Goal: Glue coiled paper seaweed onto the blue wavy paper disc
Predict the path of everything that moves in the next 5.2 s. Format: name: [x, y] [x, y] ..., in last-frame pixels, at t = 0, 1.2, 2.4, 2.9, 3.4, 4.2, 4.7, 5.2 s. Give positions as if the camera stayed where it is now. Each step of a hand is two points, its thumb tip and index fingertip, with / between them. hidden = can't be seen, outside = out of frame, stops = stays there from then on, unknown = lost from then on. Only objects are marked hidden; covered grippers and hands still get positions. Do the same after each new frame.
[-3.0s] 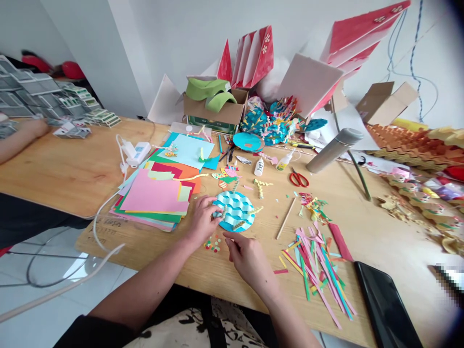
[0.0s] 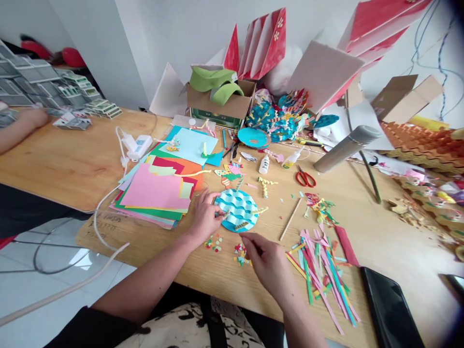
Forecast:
right hand: [246, 238]/[238, 238] [255, 203]/[249, 204] [233, 208]/[232, 212] [232, 205]/[234, 211] [228, 208]/[236, 214] [231, 211]/[233, 213] [230, 209]/[229, 211] [231, 209]/[228, 211]

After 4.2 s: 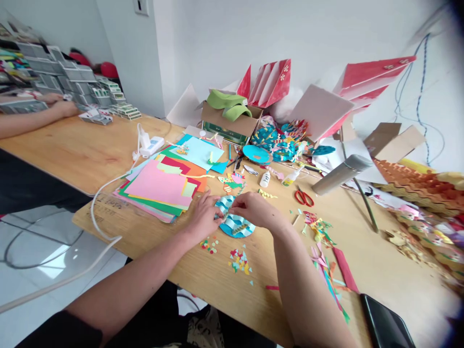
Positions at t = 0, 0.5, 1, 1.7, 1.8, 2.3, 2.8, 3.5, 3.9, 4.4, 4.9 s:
yellow coiled paper strip: hidden [267, 199] [267, 199] [267, 199] [267, 199] [267, 199] [267, 199] [267, 199] [265, 204] [271, 211] [281, 210]
left hand: [220, 220]/[221, 220] [220, 220]/[222, 219] [220, 220]/[222, 218] [229, 220]/[229, 203] [232, 220]/[232, 207] [230, 215]/[229, 213] [228, 215]/[228, 214] [230, 216]/[229, 215] [230, 209]/[228, 212] [219, 198]/[226, 208] [217, 197]/[222, 210]
right hand: [232, 212]/[233, 215] [231, 210]/[229, 213] [231, 211]/[229, 213] [230, 210]/[228, 212] [230, 208]/[230, 214] [233, 206]/[235, 211] [233, 210]/[233, 214] [279, 187]/[277, 191] [261, 201]/[266, 204] [269, 210]/[271, 213] [278, 206]/[279, 209]

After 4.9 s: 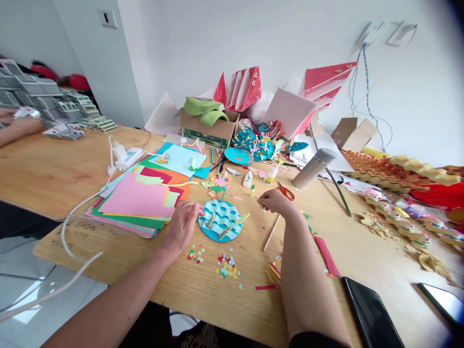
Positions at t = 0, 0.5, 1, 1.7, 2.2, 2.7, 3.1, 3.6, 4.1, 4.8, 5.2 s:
yellow coiled paper strip: [262, 209] [265, 204] [266, 209] [254, 196] [248, 208] [247, 219] stops
yellow coiled paper strip: [253, 193] [253, 193] [253, 193] [253, 193] [253, 193] [256, 191] [262, 186] [240, 166] [216, 182] [207, 180] [209, 184]
left hand: [196, 204]/[205, 216] [191, 204]/[200, 215] [191, 205]/[201, 216] [191, 206]/[204, 217] [189, 204]/[202, 214] [188, 207]/[201, 216] [184, 202]/[198, 209] [196, 193]/[199, 192] [213, 190]/[214, 189] [208, 190]/[210, 198] [209, 193]/[209, 203]
right hand: [261, 204]/[261, 207] [265, 200]/[265, 203] [267, 209]/[266, 211] [259, 204]/[258, 206] [260, 213]/[260, 216] [265, 193]/[259, 192] [261, 188]/[261, 193] [238, 173]/[242, 177] [210, 184]/[220, 189] [212, 175]/[209, 174] [209, 171]/[212, 176]

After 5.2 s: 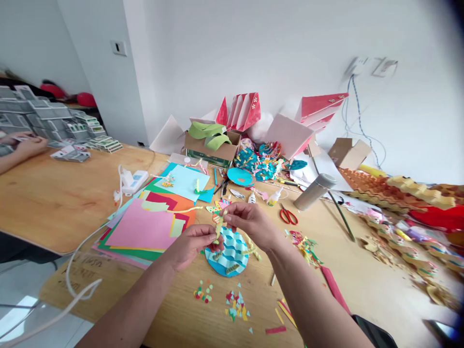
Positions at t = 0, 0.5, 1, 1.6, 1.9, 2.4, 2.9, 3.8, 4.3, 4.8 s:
yellow coiled paper strip: [219, 225] [217, 223] [219, 231] [216, 225] [217, 223] [212, 226] [213, 230] stops
left hand: [220, 236]/[219, 243] [220, 233]/[218, 240] [222, 237]/[217, 240] [224, 234]/[215, 240] stops
right hand: [222, 218]/[223, 218] [224, 209]/[221, 215] [215, 218]/[218, 224] [217, 215]/[220, 221] [219, 214]/[221, 219] [256, 209]/[252, 206] [283, 220]/[280, 217] [284, 223]/[281, 221] stops

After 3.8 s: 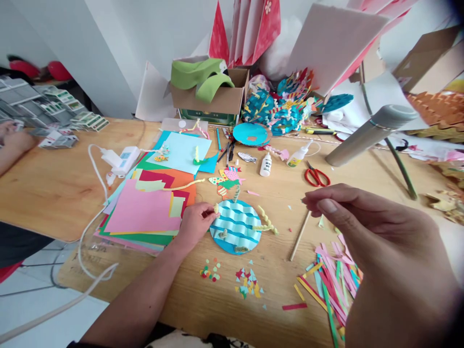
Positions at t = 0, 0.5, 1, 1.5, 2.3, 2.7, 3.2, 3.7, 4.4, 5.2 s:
right hand: [318, 204]/[311, 200] [323, 206]/[314, 202] [321, 208]/[313, 204] [319, 214]/[314, 210] [221, 209]/[217, 200] [224, 214]/[221, 213] [215, 212]/[216, 212] [221, 215]/[221, 218] [216, 217]/[217, 217] [217, 217]/[219, 217]

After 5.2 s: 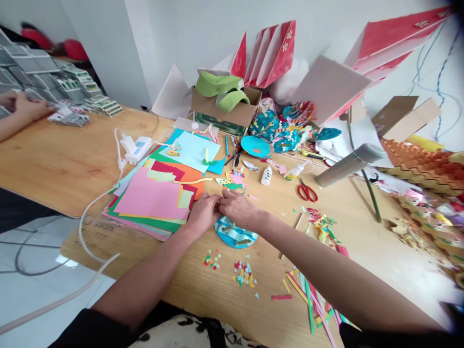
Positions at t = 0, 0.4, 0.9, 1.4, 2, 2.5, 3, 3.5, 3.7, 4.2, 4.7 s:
right hand: [224, 212]/[224, 213] [224, 212]/[224, 213] [224, 212]/[224, 213] [224, 212]/[224, 214] [224, 210]/[223, 212] [231, 209]/[224, 202] [224, 214]/[220, 212] [226, 211]/[226, 214] [228, 211]/[228, 214] [232, 216]/[225, 209] [230, 210]/[230, 212]

